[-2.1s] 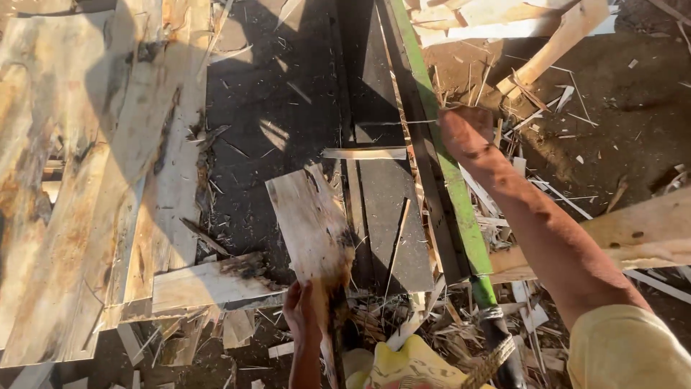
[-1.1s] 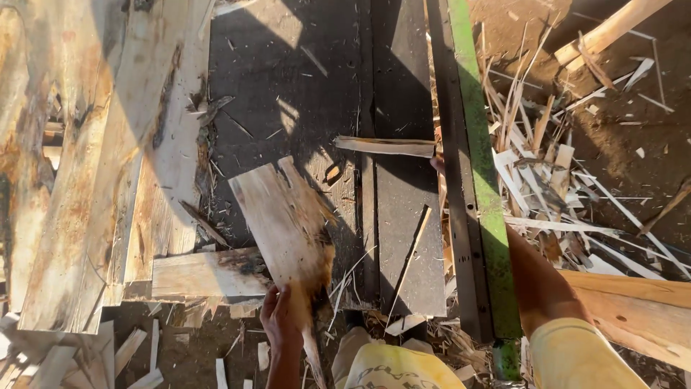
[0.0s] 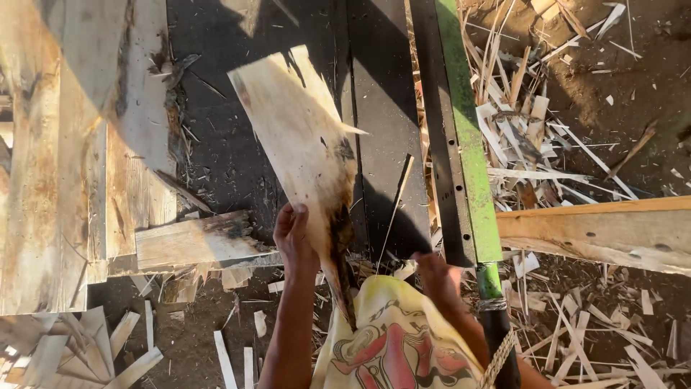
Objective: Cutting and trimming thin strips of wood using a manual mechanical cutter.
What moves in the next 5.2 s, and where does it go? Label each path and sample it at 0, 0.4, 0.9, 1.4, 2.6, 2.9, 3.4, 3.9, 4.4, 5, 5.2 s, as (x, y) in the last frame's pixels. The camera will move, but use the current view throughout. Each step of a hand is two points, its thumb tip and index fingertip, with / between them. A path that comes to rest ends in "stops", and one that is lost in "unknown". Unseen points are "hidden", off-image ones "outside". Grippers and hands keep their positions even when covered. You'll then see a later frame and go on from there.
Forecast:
green cutter blade lever: (459, 135) (459, 135) (464, 132) (468, 156) (470, 143) (454, 143) (460, 146) (458, 141) (453, 155) stops
veneer piece with dark pointed tail: (306, 146) (350, 147) (378, 152) (381, 109) (405, 166) (409, 164) (406, 170) (412, 164) (407, 164) (405, 152) (370, 143)
left hand: (304, 206)/(304, 205) (339, 201)/(337, 195) (361, 207)/(366, 206) (352, 189)/(350, 197) (392, 193)/(383, 181) (401, 194)/(397, 182) (397, 194)/(387, 183) (393, 173)/(399, 178) (398, 195)/(386, 160) (399, 186)/(382, 155) (377, 181)/(369, 168)
right hand: (418, 255)/(420, 265) (378, 276)/(374, 287) (509, 287)/(499, 271) (505, 291)/(479, 285) (489, 367)/(515, 286) (462, 327)/(491, 278) (475, 331)/(505, 274) (470, 325)/(498, 276) (465, 321)/(489, 273) (447, 304)/(471, 265) (459, 317)/(486, 270)

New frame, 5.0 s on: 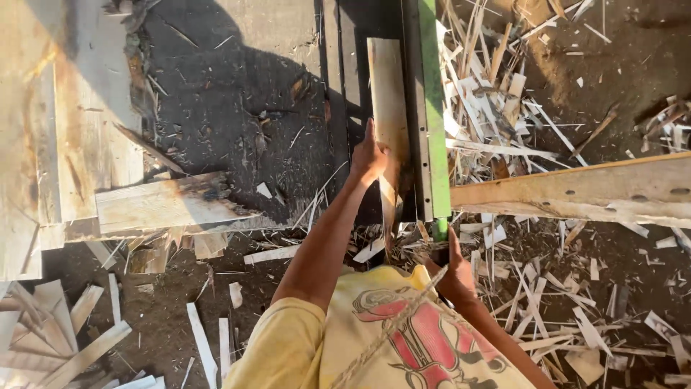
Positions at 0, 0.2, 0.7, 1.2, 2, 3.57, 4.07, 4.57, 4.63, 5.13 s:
green cutter blade lever: (431, 108) (436, 103) (444, 102) (447, 100) (464, 106) (445, 73) (471, 2) stops
veneer piece with dark pointed tail: (388, 113) (353, 104) (331, 147) (345, 147) (373, 151) (362, 186) (350, 243) (126, 301) outside hidden
left hand: (382, 149)/(364, 116) (360, 144)/(352, 130) (294, 165)/(276, 165) (298, 160)/(277, 142) (327, 140)/(328, 136) (362, 223)/(362, 214) (359, 269)/(358, 254) (122, 341)/(158, 301) (70, 379)/(103, 327) outside/(108, 376)
right hand: (426, 261)/(449, 223) (438, 271)/(464, 225) (443, 275)/(477, 226) (446, 275)/(482, 226) (473, 290)/(504, 231) (464, 289)/(443, 256) unknown

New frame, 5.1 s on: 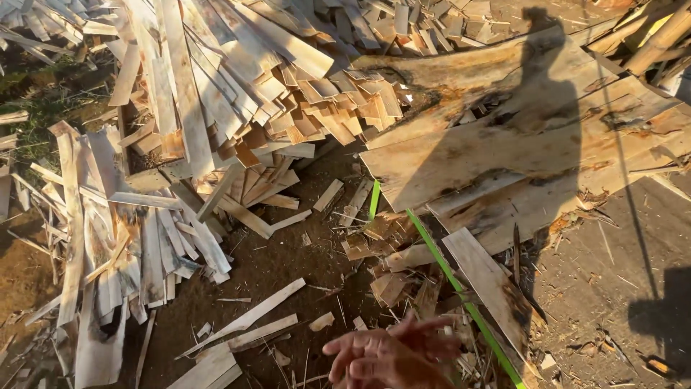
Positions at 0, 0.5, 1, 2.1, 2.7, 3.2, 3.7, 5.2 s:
short veneer piece with blackened end: (486, 286) (486, 286) (486, 286) (482, 305) outside outside outside outside
left hand: (414, 317)/(450, 328) outside outside (446, 338)/(446, 334) outside outside outside outside
right hand: (354, 358)/(337, 353) outside/(326, 384) outside/(365, 367) (493, 380)/(494, 374) outside outside outside outside

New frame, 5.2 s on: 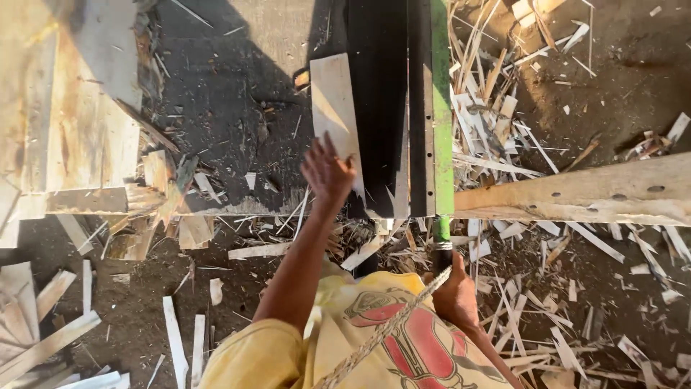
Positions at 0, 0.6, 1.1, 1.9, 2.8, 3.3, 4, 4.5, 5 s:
green cutter blade lever: (436, 108) (443, 98) (442, 110) (437, 108) (438, 102) (437, 104) (442, 106) (423, 117) (446, 103)
short veneer piece with blackened end: (336, 119) (369, 119) (394, 129) (393, 121) (348, 137) (356, 142) (356, 158) (350, 162) (343, 174)
left hand: (356, 155)/(320, 129) (354, 150)/(357, 158) (377, 156)/(370, 134) (378, 151)/(371, 128) (348, 156)/(336, 155) (312, 115)/(296, 112) (308, 150)/(298, 153) (307, 152)/(296, 155) (298, 203)/(298, 198)
right hand: (429, 272)/(446, 252) (438, 279)/(457, 254) (435, 277)/(452, 250) (437, 274)/(453, 250) (433, 274)/(448, 253) (435, 277)/(450, 258) (431, 293)/(450, 256) (415, 282)/(427, 260) (455, 291)/(448, 258)

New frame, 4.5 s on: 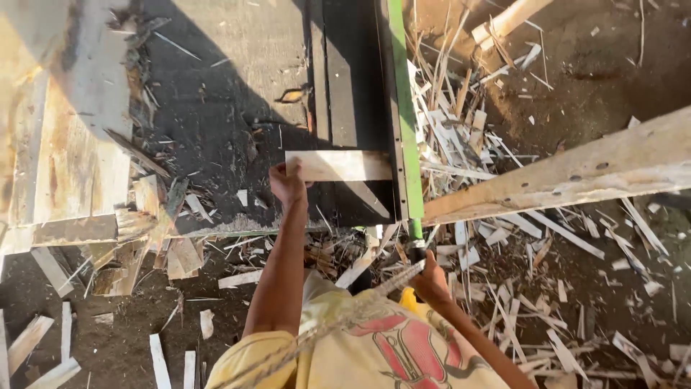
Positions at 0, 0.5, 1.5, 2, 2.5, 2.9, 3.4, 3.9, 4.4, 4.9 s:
green cutter blade lever: (403, 119) (421, 104) hidden hidden hidden hidden hidden hidden hidden hidden
short veneer piece with blackened end: (339, 165) (334, 177) outside outside outside hidden hidden hidden hidden hidden
long veneer sheet: (24, 76) (24, 76) (24, 76) (24, 76) (24, 76) (24, 76) outside outside (12, 135) (19, 139)
left hand: (298, 160)/(288, 163) (293, 208)/(293, 205) (227, 356)/(242, 317) unknown
right hand: (413, 274)/(422, 252) (451, 268)/(442, 242) (254, 356)/(251, 344) unknown

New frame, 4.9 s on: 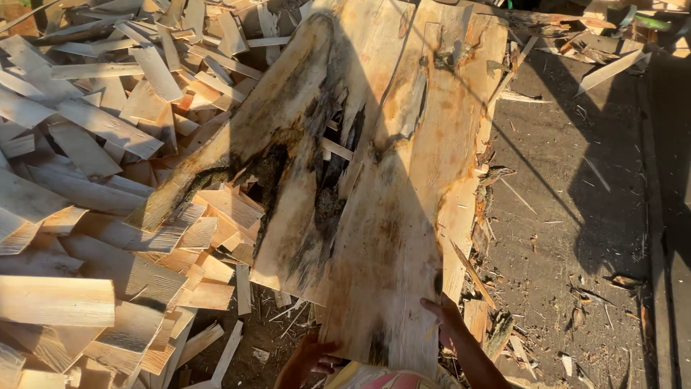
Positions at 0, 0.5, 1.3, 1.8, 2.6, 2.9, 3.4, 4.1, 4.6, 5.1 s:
long veneer sheet: (399, 211) (414, 214) (423, 197) (385, 227) (388, 213) (387, 209) (343, 164) (390, 261) (592, 369) outside
ragged knotted veneer strip: hidden hidden hidden (433, 216) (427, 206) (424, 210) (434, 195) (439, 186) stops
left hand: (336, 340)/(326, 333) (347, 325)/(350, 319) (393, 343)/(383, 337) (345, 335)/(346, 337) (365, 298)/(363, 298) (362, 305)/(359, 309) (312, 273)/(312, 269) (352, 304)/(357, 291) outside outside
right hand: (422, 300)/(424, 292) (428, 313)/(434, 301) (395, 316)/(399, 298) (428, 324)/(424, 319) (400, 271)/(401, 248) (391, 268)/(396, 242) (383, 268)/(398, 243) (394, 328)/(396, 317) outside outside

